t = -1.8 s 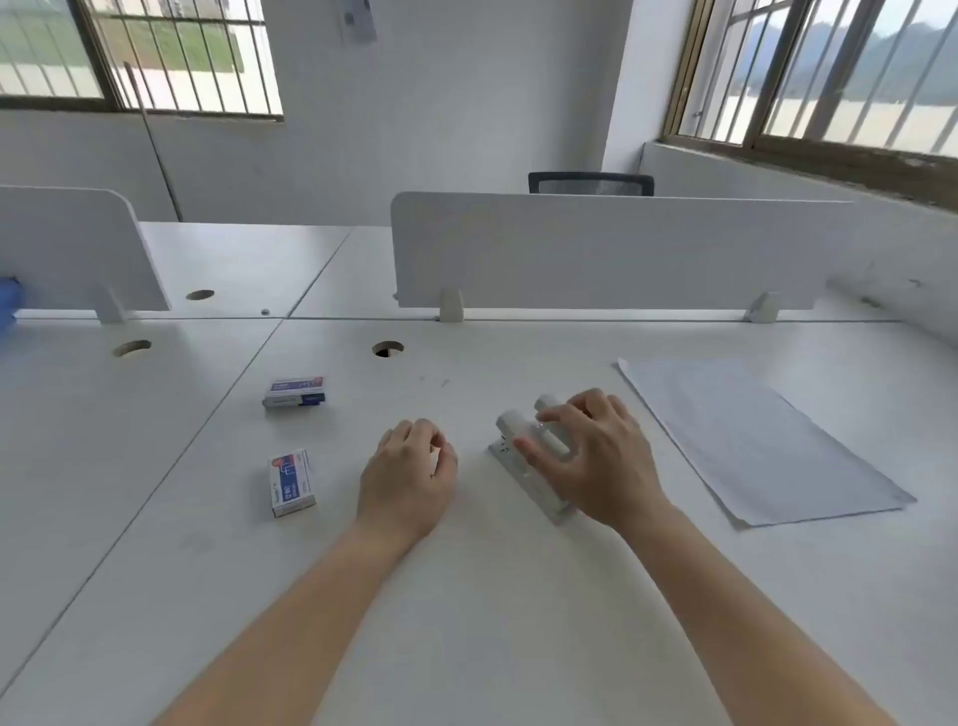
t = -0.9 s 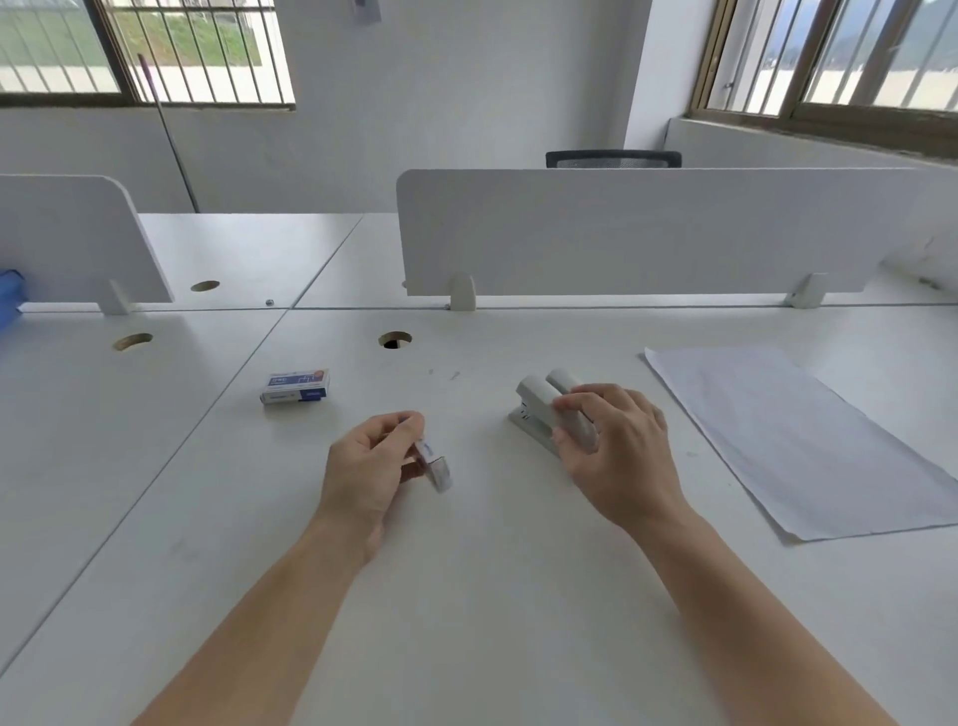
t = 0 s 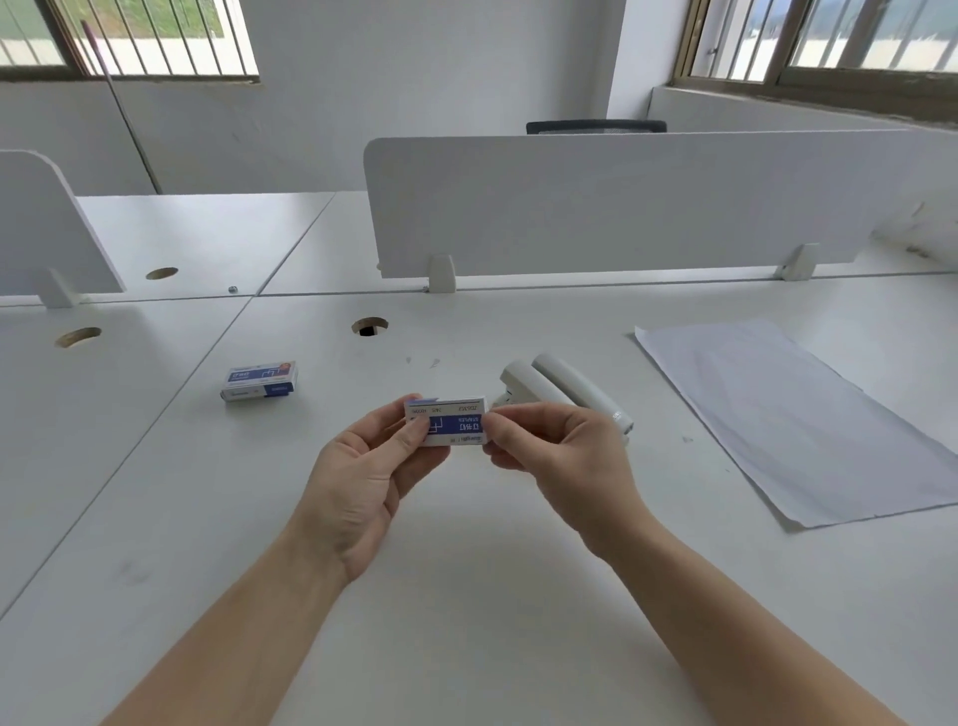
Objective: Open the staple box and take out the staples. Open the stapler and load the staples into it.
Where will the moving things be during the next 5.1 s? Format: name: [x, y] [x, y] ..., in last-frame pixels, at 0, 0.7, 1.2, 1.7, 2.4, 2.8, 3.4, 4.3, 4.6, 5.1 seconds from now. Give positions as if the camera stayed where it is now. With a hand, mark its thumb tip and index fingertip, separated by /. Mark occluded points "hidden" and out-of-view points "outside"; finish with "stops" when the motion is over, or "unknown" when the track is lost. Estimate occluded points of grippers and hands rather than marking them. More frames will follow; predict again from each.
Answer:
blue and white staple box: [446, 422] [448, 419] [459, 427] [451, 422] [442, 417] [444, 421] [440, 456] [356, 440] [361, 443] [347, 438]
white stapler: [533, 386] [533, 386] [533, 386] [533, 386] [533, 386] [533, 386] [533, 386] [533, 386] [543, 409] [514, 421]
left hand: [422, 419]/[430, 397] [415, 414]/[418, 401] [425, 420]/[425, 406] [418, 418]/[426, 408] [412, 415]/[425, 405] [416, 414]/[432, 411] [451, 444]/[438, 397] [341, 423]/[336, 400] [347, 438]/[341, 422] [447, 435]/[416, 384]
right hand: [493, 421]/[487, 419] [493, 423]/[484, 427] [499, 436]/[503, 422] [505, 422]/[494, 407] [480, 433]/[470, 416] [475, 435]/[473, 389] [452, 492]/[453, 450] [509, 436]/[518, 390] [550, 417]/[549, 386] [522, 416]/[518, 371]

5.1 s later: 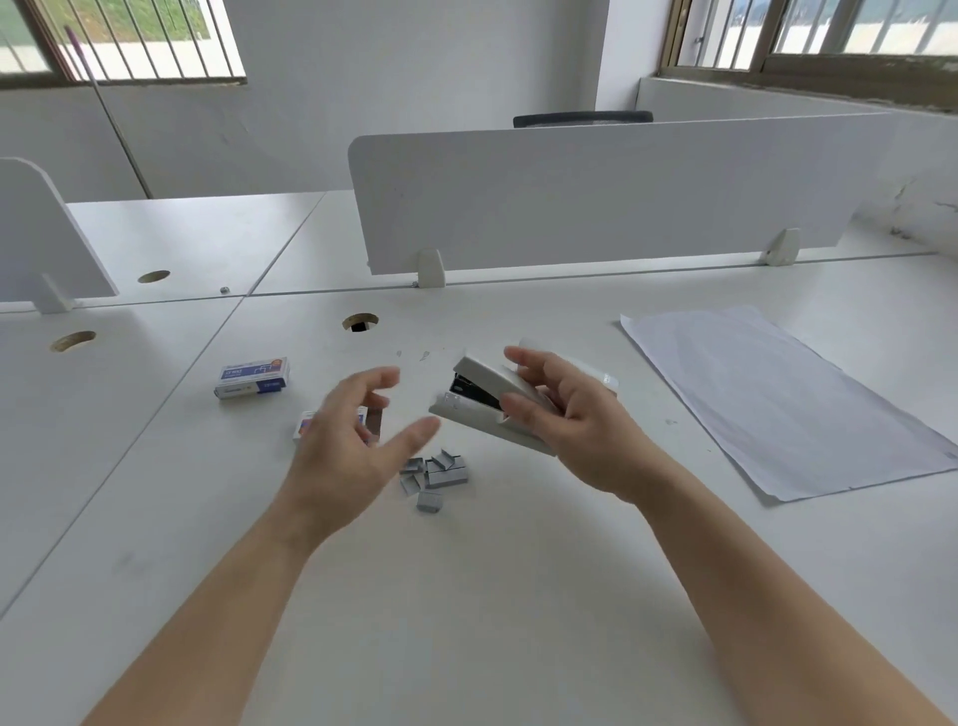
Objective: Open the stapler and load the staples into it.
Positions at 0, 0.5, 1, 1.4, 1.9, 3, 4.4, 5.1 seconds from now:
white stapler: [494, 404] [511, 428] [551, 468] [542, 492] [533, 501] [511, 523] stops
left hand: [434, 422]/[403, 374] [468, 453]/[460, 407] [509, 488]/[496, 444] [492, 524]/[490, 485] [488, 532]/[492, 497] [448, 481]/[452, 477] [456, 483]/[458, 482] [488, 477]/[492, 464]
right hand: [506, 401]/[502, 359] [549, 335]/[530, 354] [680, 334]/[650, 364] [623, 439]/[621, 417] [609, 451]/[604, 459] [560, 450]/[540, 458] [563, 435]/[545, 440] [520, 471]/[517, 461]

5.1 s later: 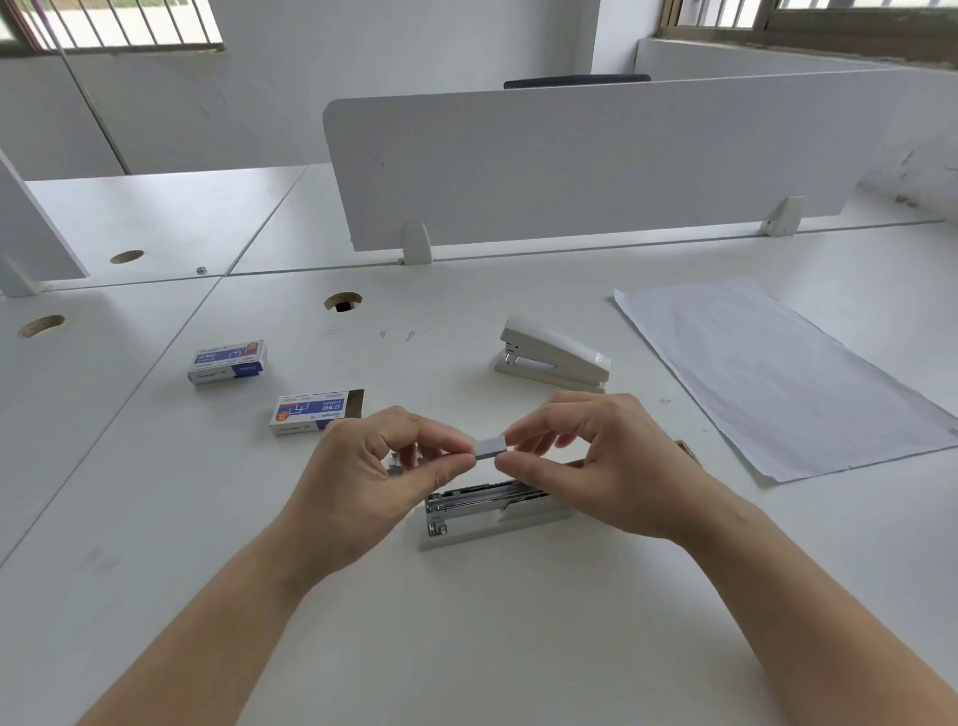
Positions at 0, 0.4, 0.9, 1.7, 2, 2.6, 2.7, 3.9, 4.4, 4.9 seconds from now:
silver staple strip: [488, 446] [493, 450] [482, 483] [472, 491] [472, 491] [472, 491] [472, 491] [472, 491] [472, 491] hidden
silver staple strip: hidden hidden hidden hidden hidden hidden hidden [484, 436] [524, 469] [513, 485]
left hand: [470, 464]/[475, 450] [463, 533]/[460, 451] [485, 509]/[490, 490] [491, 508]/[487, 487] [423, 430]/[416, 420] [405, 477]/[408, 445] [403, 470]/[406, 437] [460, 435]/[465, 429] [453, 443]/[452, 421] [473, 516]/[477, 491]
right hand: [505, 458]/[502, 447] [515, 457]/[516, 457] [507, 486]/[500, 469] [528, 497]/[509, 476] [511, 501]/[491, 475] [517, 466]/[505, 446] [519, 461]/[507, 443] [509, 444]/[497, 418] [550, 477]/[541, 466] [537, 490]/[523, 474]

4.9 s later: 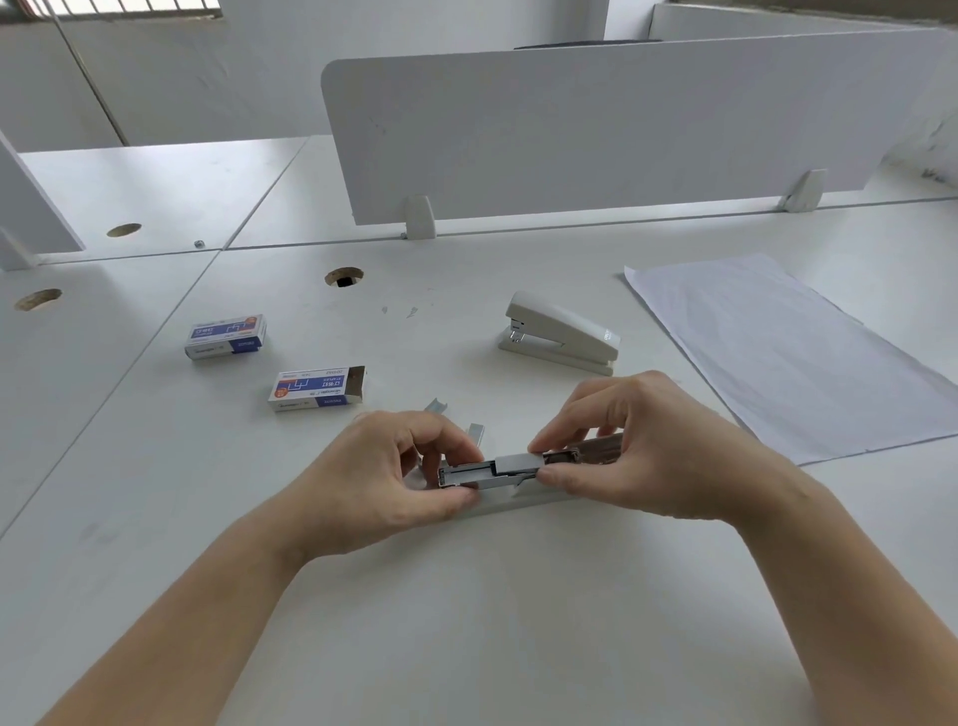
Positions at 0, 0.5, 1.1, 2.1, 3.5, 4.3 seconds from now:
silver staple strip: [518, 464] [520, 464] [499, 471] hidden hidden hidden
short silver staple piece: hidden hidden hidden hidden [494, 459] [560, 463]
left hand: [476, 495]/[480, 469] [475, 496]/[478, 469] [474, 494]/[476, 471] [383, 458]/[398, 439] [450, 393]/[479, 393] [503, 520]/[470, 500]
right hand: [542, 469]/[528, 453] [546, 470]/[531, 451] [545, 477]/[522, 479] [602, 398]/[560, 389] [535, 441]/[533, 415] [566, 477]/[573, 464]

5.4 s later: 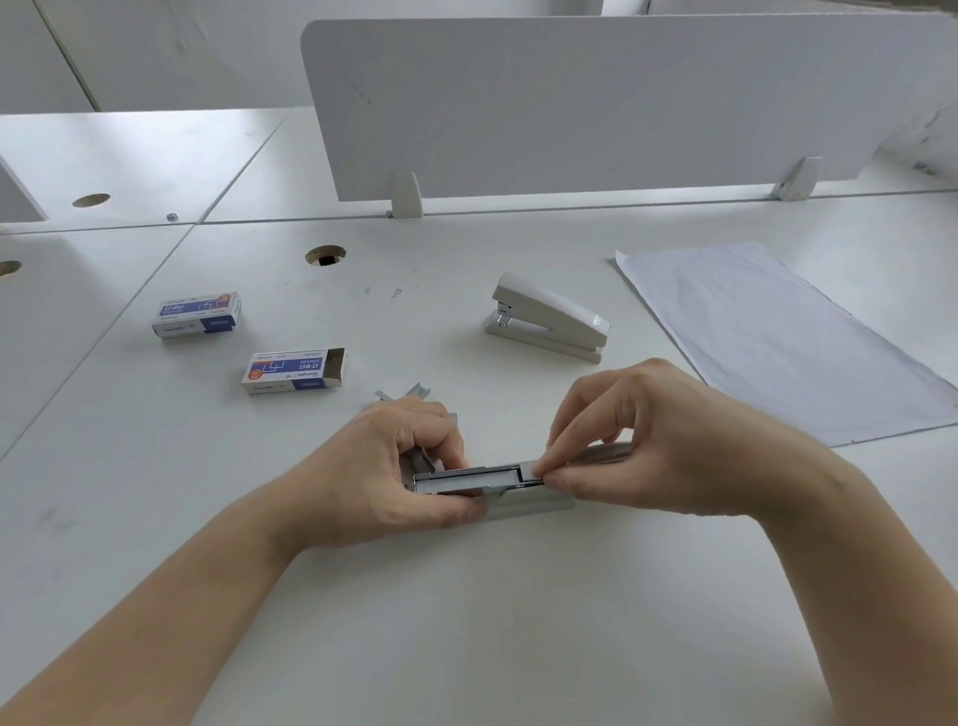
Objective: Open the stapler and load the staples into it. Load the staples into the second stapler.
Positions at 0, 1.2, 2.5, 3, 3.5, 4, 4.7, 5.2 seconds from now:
white stapler: [498, 489] [496, 490] [514, 467] [520, 440] [523, 447] [542, 470] stops
short silver staple piece: [530, 472] [526, 475] [526, 397] stops
left hand: [484, 509]/[453, 490] [481, 510]/[454, 489] [491, 496]/[462, 478] [452, 497]/[453, 450] [418, 459]/[439, 450] [428, 416]/[432, 405] [444, 411]/[443, 406] [430, 408]/[442, 394]
right hand: [551, 479]/[537, 480] [530, 462]/[548, 478] [589, 406]/[575, 347] [514, 465]/[502, 426] [512, 467]/[504, 435] [535, 422]/[527, 436] [568, 397]/[594, 410] [540, 427]/[536, 409]

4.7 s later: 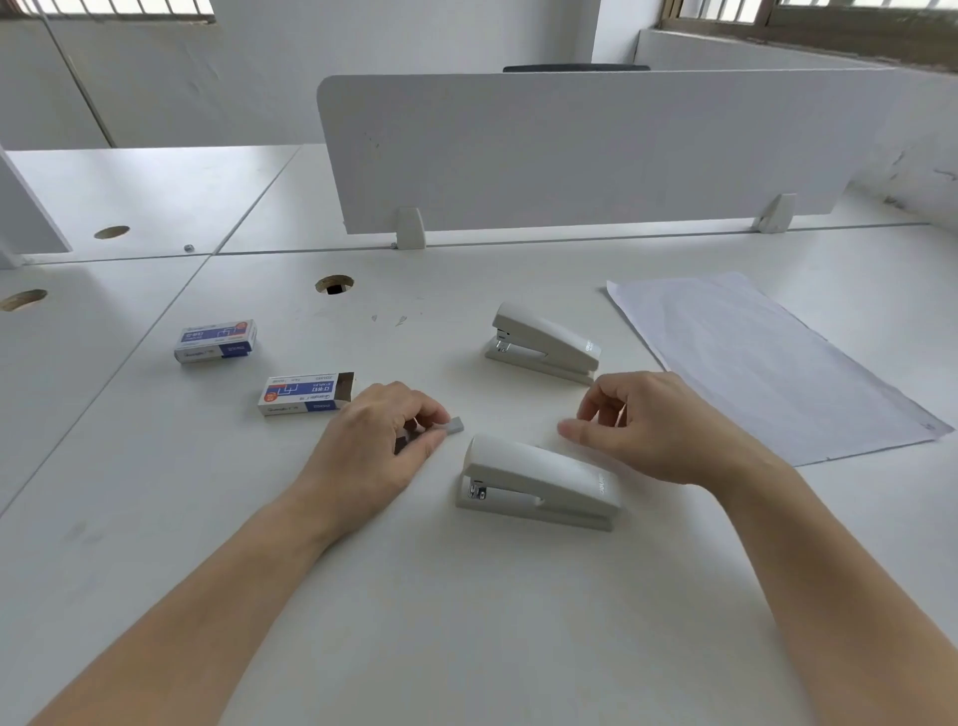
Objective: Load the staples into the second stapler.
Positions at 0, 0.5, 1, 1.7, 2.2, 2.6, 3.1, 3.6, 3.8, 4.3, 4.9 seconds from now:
white stapler: [543, 343] [543, 343] [543, 343] [535, 341] [496, 371] [502, 378] [508, 376] [505, 374] stops
silver staple strip: hidden hidden hidden hidden hidden hidden hidden hidden [414, 417] [411, 408] [471, 372]
left hand: [447, 431]/[446, 426] [434, 428]/[445, 415] [434, 421]/[445, 416] [438, 421]/[443, 412] [467, 393]/[462, 376] [455, 384]/[452, 368] [455, 390]/[448, 379] [427, 371]/[436, 368] [357, 336]/[383, 324] [425, 416]/[425, 406] [456, 345]/[468, 362]
right hand: [562, 417]/[587, 429] [536, 445]/[533, 429] [535, 439]/[533, 429] [535, 344]/[559, 328] [495, 368]/[491, 338] [523, 340]/[532, 330] [615, 335]/[623, 309] [608, 358]/[604, 330] [579, 342]/[565, 330] [523, 377]/[517, 370] [472, 393]/[477, 364]

